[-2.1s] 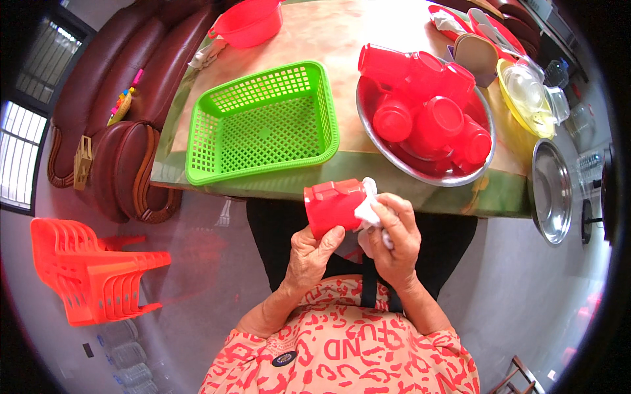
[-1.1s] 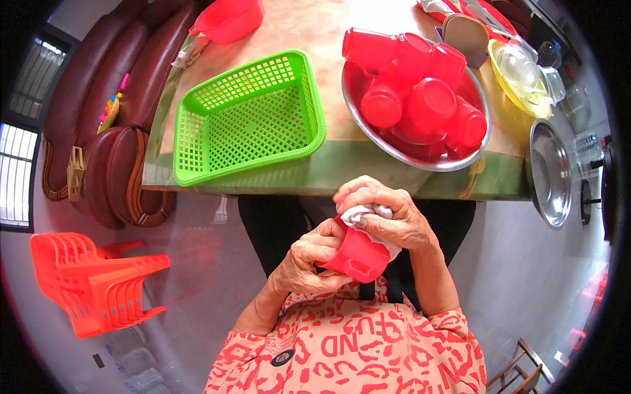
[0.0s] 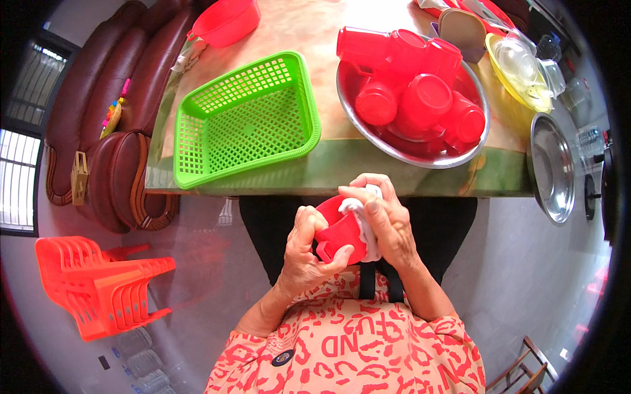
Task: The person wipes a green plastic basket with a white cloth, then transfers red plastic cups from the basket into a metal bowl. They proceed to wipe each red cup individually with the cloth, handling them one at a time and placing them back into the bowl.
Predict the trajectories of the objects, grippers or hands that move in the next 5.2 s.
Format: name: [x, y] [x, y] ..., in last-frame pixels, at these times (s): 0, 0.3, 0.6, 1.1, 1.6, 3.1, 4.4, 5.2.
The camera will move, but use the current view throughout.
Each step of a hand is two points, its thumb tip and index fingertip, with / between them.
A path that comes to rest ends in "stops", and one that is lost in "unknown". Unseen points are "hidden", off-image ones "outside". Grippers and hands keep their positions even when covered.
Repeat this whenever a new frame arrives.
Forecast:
red plastic cup: [342, 232] [335, 225] [344, 237] [342, 243] [341, 229] [341, 231] [339, 242] [342, 246]
white cloth: [364, 220] [354, 225] [370, 223] [369, 222] [362, 218] [368, 214] [354, 202] [357, 209]
left hand: [348, 249]/[327, 235] [347, 252]/[329, 235] [346, 257]/[325, 240] [343, 262]/[324, 246] [352, 261]/[342, 237] [343, 263]/[332, 253] [343, 279]/[332, 218] [342, 280]/[339, 220]
right hand: [358, 210]/[344, 194] [341, 241]/[331, 219] [361, 211]/[348, 196] [359, 226]/[349, 212] [350, 236]/[352, 220] [358, 234]/[351, 217] [343, 216]/[338, 204] [348, 222]/[343, 209]

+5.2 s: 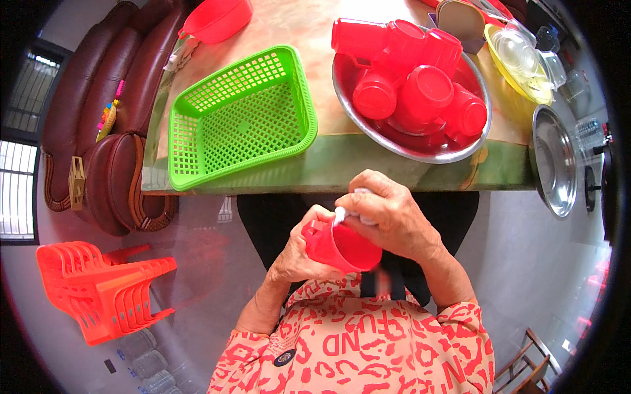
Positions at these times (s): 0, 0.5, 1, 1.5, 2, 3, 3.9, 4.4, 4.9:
red plastic cup: [342, 245] [334, 224] [333, 227] [326, 220] [326, 216] [328, 224] [314, 217] [307, 209] [306, 209]
white cloth: [357, 207] [374, 210] [372, 251] [357, 218] [354, 223] [355, 207] [352, 224] [352, 204] [357, 216]
left hand: [343, 280]/[338, 219] [354, 254]/[325, 205] [361, 261]/[330, 209] [356, 244]/[324, 205] [354, 231]/[320, 201] [304, 205]/[338, 193] [295, 216]/[293, 188] [317, 213]/[285, 189] [328, 216]/[282, 189]
right hand: [348, 220]/[343, 207] [357, 211]/[363, 195] [344, 254]/[353, 242] [346, 238]/[337, 221] [340, 238]/[332, 217] [341, 234]/[339, 204] [346, 227]/[347, 207] [342, 220]/[334, 195] [348, 223]/[343, 203]

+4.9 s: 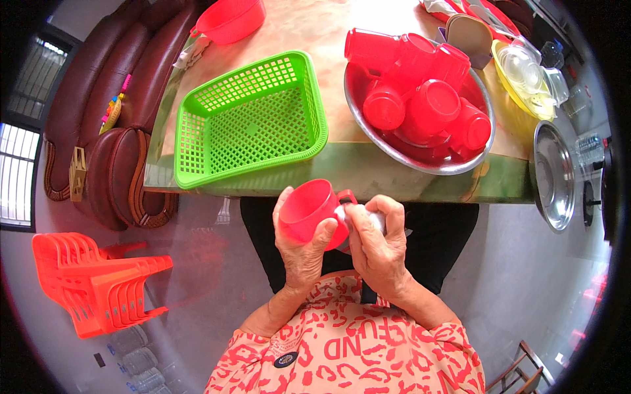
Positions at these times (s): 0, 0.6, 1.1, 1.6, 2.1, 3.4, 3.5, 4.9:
red plastic cup: [313, 214] [311, 210] [337, 223] [349, 245] [323, 220] [220, 117] [222, 115] [215, 116]
red plastic cup: [433, 107] [433, 107] [433, 107] [433, 107] [433, 107] [433, 107] [433, 107] [385, 115]
white cloth: [362, 223] [356, 238] [390, 215] [385, 232] [355, 251] [360, 221] [361, 222] [403, 242]
left hand: [334, 221]/[289, 193] [340, 221]/[288, 191] [364, 243]/[317, 198] [366, 283]/[340, 207] [343, 239]/[298, 180] [224, 140]/[219, 90] [224, 141]/[218, 89] [387, 133]/[351, 90]
right hand: [352, 230]/[350, 209] [348, 240]/[345, 229] [372, 209]/[372, 195] [358, 202]/[348, 206] [346, 227]/[338, 220] [357, 208]/[354, 209] [356, 208]/[354, 208] [406, 222]/[398, 221]

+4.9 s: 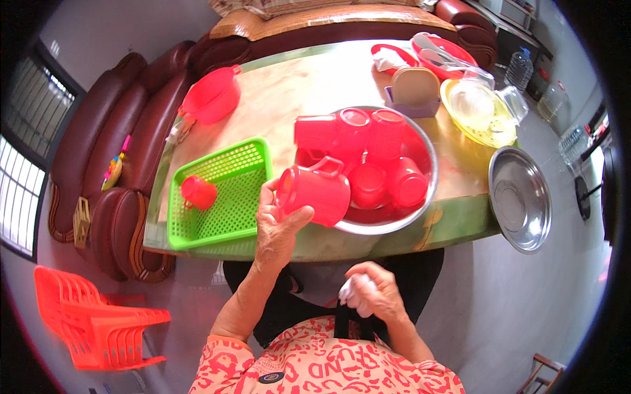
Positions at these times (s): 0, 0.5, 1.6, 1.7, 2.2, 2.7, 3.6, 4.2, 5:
red plastic cup: [314, 194] [287, 258] [301, 279] [294, 278] [306, 279] [295, 278] [289, 276] [296, 285] [295, 265]
white cloth: [355, 294] [305, 256] [316, 269] [299, 276] [324, 266] [303, 272] [307, 275] [336, 282] [314, 293]
left hand: [315, 210]/[292, 174] [285, 261]/[290, 236] [310, 292]/[295, 252] [305, 289]/[293, 251] [327, 304]/[298, 255] [304, 287]/[291, 252] [280, 286]/[286, 250] [300, 310]/[292, 255] [276, 268]/[293, 243]
right hand: [355, 277]/[350, 276] [308, 276]/[309, 250] [319, 282]/[310, 264] [310, 298]/[299, 288] [323, 269]/[316, 251] [310, 286]/[307, 270] [311, 285]/[306, 267] [328, 284]/[323, 270] [310, 299]/[312, 279]

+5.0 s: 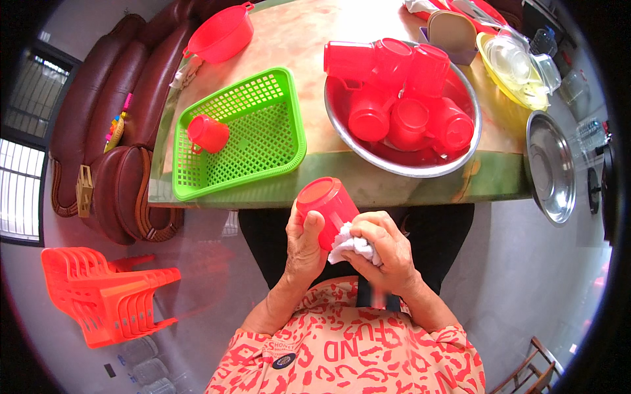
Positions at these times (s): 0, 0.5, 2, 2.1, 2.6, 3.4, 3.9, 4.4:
red plastic cup: [328, 212] [337, 228] [328, 221] [322, 218] [316, 222] [316, 209] [312, 221] [303, 215]
white cloth: [352, 245] [361, 210] [348, 191] [353, 211] [337, 194] [314, 165] [314, 183] [303, 213]
left hand: [308, 214]/[322, 186] [315, 229]/[333, 195] [311, 227]/[315, 190] [308, 222]/[313, 184] [284, 218]/[319, 186] [281, 208]/[315, 171] [277, 224]/[307, 185] [324, 239]/[305, 183]
right hand: [345, 252]/[352, 229] [354, 210]/[362, 195] [350, 212]/[347, 181] [353, 222]/[350, 192] [341, 221]/[337, 186] [325, 181]/[316, 160] [329, 196]/[319, 178] [317, 220]/[301, 205]

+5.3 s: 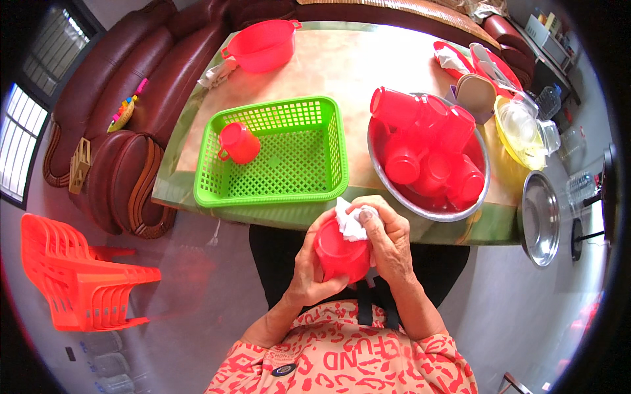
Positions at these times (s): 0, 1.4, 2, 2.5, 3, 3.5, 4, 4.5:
red plastic cup: [342, 249] [334, 251] [331, 245] [335, 248] [328, 247] [327, 244] [329, 246] [334, 252]
white cloth: [353, 220] [350, 238] [355, 258] [379, 253] [341, 281] [356, 254] [347, 267] [390, 264]
left hand: [349, 278]/[329, 211] [355, 277]/[333, 218] [346, 271]/[332, 217] [342, 270]/[324, 214] [315, 252]/[312, 212] [299, 229]/[323, 221] [304, 229]/[331, 226] [318, 237]/[325, 230]
right hand: [361, 219]/[353, 212] [358, 245]/[353, 226] [358, 269]/[358, 255] [376, 248]/[371, 234] [338, 288]/[343, 272] [357, 260]/[358, 243] [354, 269]/[351, 252] [355, 287]/[345, 274]

